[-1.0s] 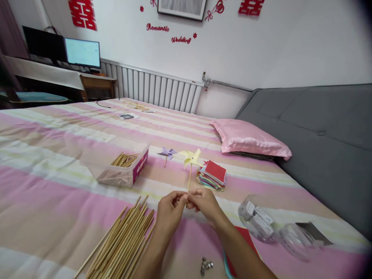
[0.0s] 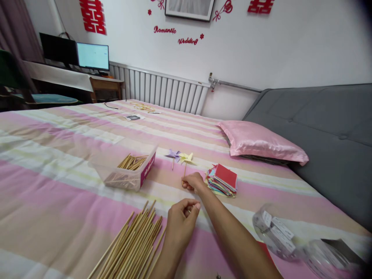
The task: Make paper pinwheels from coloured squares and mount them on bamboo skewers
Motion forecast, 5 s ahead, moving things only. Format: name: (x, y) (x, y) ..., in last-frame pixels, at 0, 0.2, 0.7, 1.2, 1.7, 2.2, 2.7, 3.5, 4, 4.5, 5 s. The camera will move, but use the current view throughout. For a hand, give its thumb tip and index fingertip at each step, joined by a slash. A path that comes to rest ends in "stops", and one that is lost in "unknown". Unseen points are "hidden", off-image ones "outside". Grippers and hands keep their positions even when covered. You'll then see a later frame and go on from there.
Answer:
red paper square with diagonal cuts: (264, 250) (264, 250) (264, 250) (264, 250) (277, 276) (270, 274) (276, 276) (240, 216) (229, 219) (224, 218) (237, 236)
left hand: (199, 204)/(201, 205) (200, 204)/(201, 205) (203, 203)/(202, 204) (211, 203)/(205, 201) (217, 204)/(209, 202) (220, 208)/(212, 207) (219, 209)/(211, 208) (221, 203)/(225, 203) (228, 211)/(224, 206) (221, 208)/(221, 205) (233, 222)/(233, 219)

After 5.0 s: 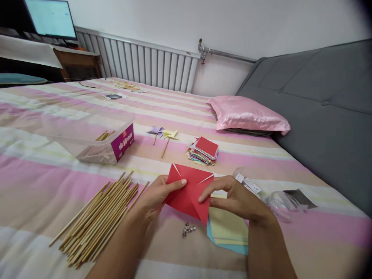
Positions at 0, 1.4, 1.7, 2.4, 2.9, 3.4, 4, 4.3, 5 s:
red paper square with diagonal cuts: (189, 190) (189, 188) (189, 189) (190, 188) (187, 183) (182, 178) (184, 178) (183, 179) (170, 173)
left hand: (189, 180)/(194, 179) (190, 180)/(196, 183) (190, 182)/(197, 183) (193, 187)/(195, 184) (191, 179)/(191, 174) (186, 176)/(188, 171) (187, 176)/(189, 173) (186, 176)/(187, 174) (172, 168)/(172, 165)
right hand: (205, 201)/(199, 203) (196, 189)/(200, 195) (196, 190)/(201, 194) (195, 189)/(202, 193) (194, 183)/(195, 168) (189, 174)/(194, 160) (189, 174)/(196, 159) (188, 173)/(195, 159) (185, 193)/(173, 180)

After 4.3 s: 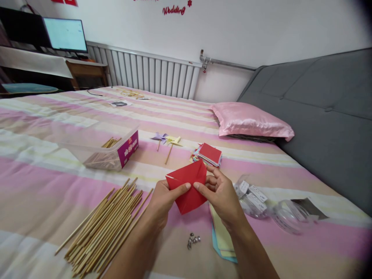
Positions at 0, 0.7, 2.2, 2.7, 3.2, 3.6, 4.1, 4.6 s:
red paper square with diagonal cuts: (189, 186) (177, 180) (179, 176) (181, 176) (180, 176) (183, 177) (191, 185) (194, 199)
left hand: (192, 183)/(192, 181) (178, 175)/(178, 172) (182, 176)/(183, 176) (185, 177)/(185, 180) (183, 176)/(183, 176) (186, 178)/(186, 176) (184, 174)/(192, 178) (199, 192)/(201, 190)
right hand: (194, 180)/(200, 165) (191, 201)/(179, 187) (185, 182)/(189, 189) (186, 182)/(189, 189) (187, 182)/(196, 184) (191, 178)/(203, 167) (197, 179)/(202, 166) (198, 191)/(198, 170)

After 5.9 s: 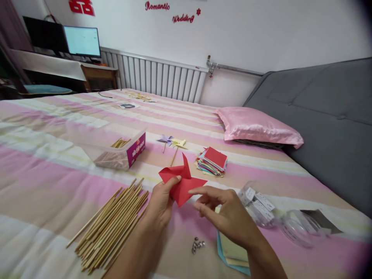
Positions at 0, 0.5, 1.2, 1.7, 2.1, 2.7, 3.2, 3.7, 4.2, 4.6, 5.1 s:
red paper square with diagonal cuts: (183, 181) (184, 182) (187, 179) (189, 179) (189, 180) (195, 184) (203, 195) (201, 201) (184, 183) stops
left hand: (183, 177)/(181, 176) (185, 179)/(184, 179) (190, 179)/(189, 177) (193, 180)/(191, 176) (191, 179)/(190, 176) (197, 183)/(197, 179) (201, 187)/(202, 192) (205, 196)/(199, 200) (186, 180)/(184, 182) (184, 180)/(183, 180) (186, 178)/(184, 183)
right hand: (198, 204)/(189, 192) (188, 196)/(186, 196) (195, 183)/(196, 189) (196, 183)/(195, 188) (195, 184)/(204, 181) (200, 181)/(210, 171) (207, 188)/(209, 173) (202, 193)/(204, 175) (202, 203)/(195, 190) (188, 204)/(180, 197) (188, 190)/(185, 192)

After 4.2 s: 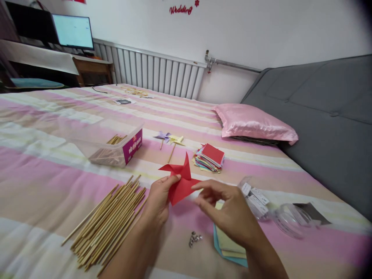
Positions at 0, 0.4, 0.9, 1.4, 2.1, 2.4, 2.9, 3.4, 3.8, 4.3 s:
red paper square with diagonal cuts: (181, 179) (182, 179) (182, 177) (184, 176) (189, 175) (190, 175) (189, 177) (192, 184) (204, 207) (206, 210)
left hand: (183, 176)/(181, 178) (181, 177)/(180, 176) (183, 175)/(181, 180) (186, 176)/(186, 178) (190, 177)/(191, 176) (190, 178)/(192, 178) (192, 178)/(192, 183) (192, 184)/(189, 190) (202, 206)/(197, 210) (202, 210)/(195, 214)
right hand: (199, 199)/(192, 186) (185, 200)/(177, 194) (185, 186)/(182, 188) (191, 181)/(189, 185) (192, 180)/(191, 185) (192, 181)/(192, 186) (192, 182)/(193, 189) (213, 175)/(216, 174) (212, 194)/(205, 191) (212, 201)/(208, 202)

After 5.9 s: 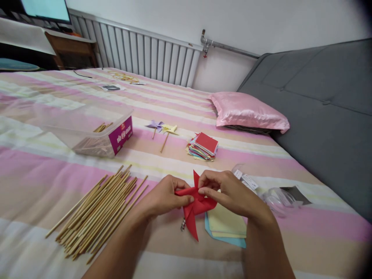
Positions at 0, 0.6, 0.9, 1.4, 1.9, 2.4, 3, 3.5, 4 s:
red paper square with diagonal cuts: (196, 201) (196, 200) (194, 193) (183, 171) (187, 173) (186, 173) (186, 176) (175, 167) (170, 165)
left hand: (196, 200)/(184, 204) (196, 199)/(187, 202) (195, 192)/(189, 195) (182, 169)/(182, 170) (186, 169)/(186, 176) (183, 167)/(185, 171) (189, 175)/(184, 181) (176, 168)/(174, 172) (171, 164)/(169, 168)
right hand: (203, 191)/(203, 194) (200, 189)/(200, 194) (199, 183)/(194, 168) (187, 171)/(191, 158) (189, 170)/(192, 157) (191, 170)/(193, 158) (188, 171)/(191, 160) (189, 198)/(189, 184) (186, 224)/(178, 226)

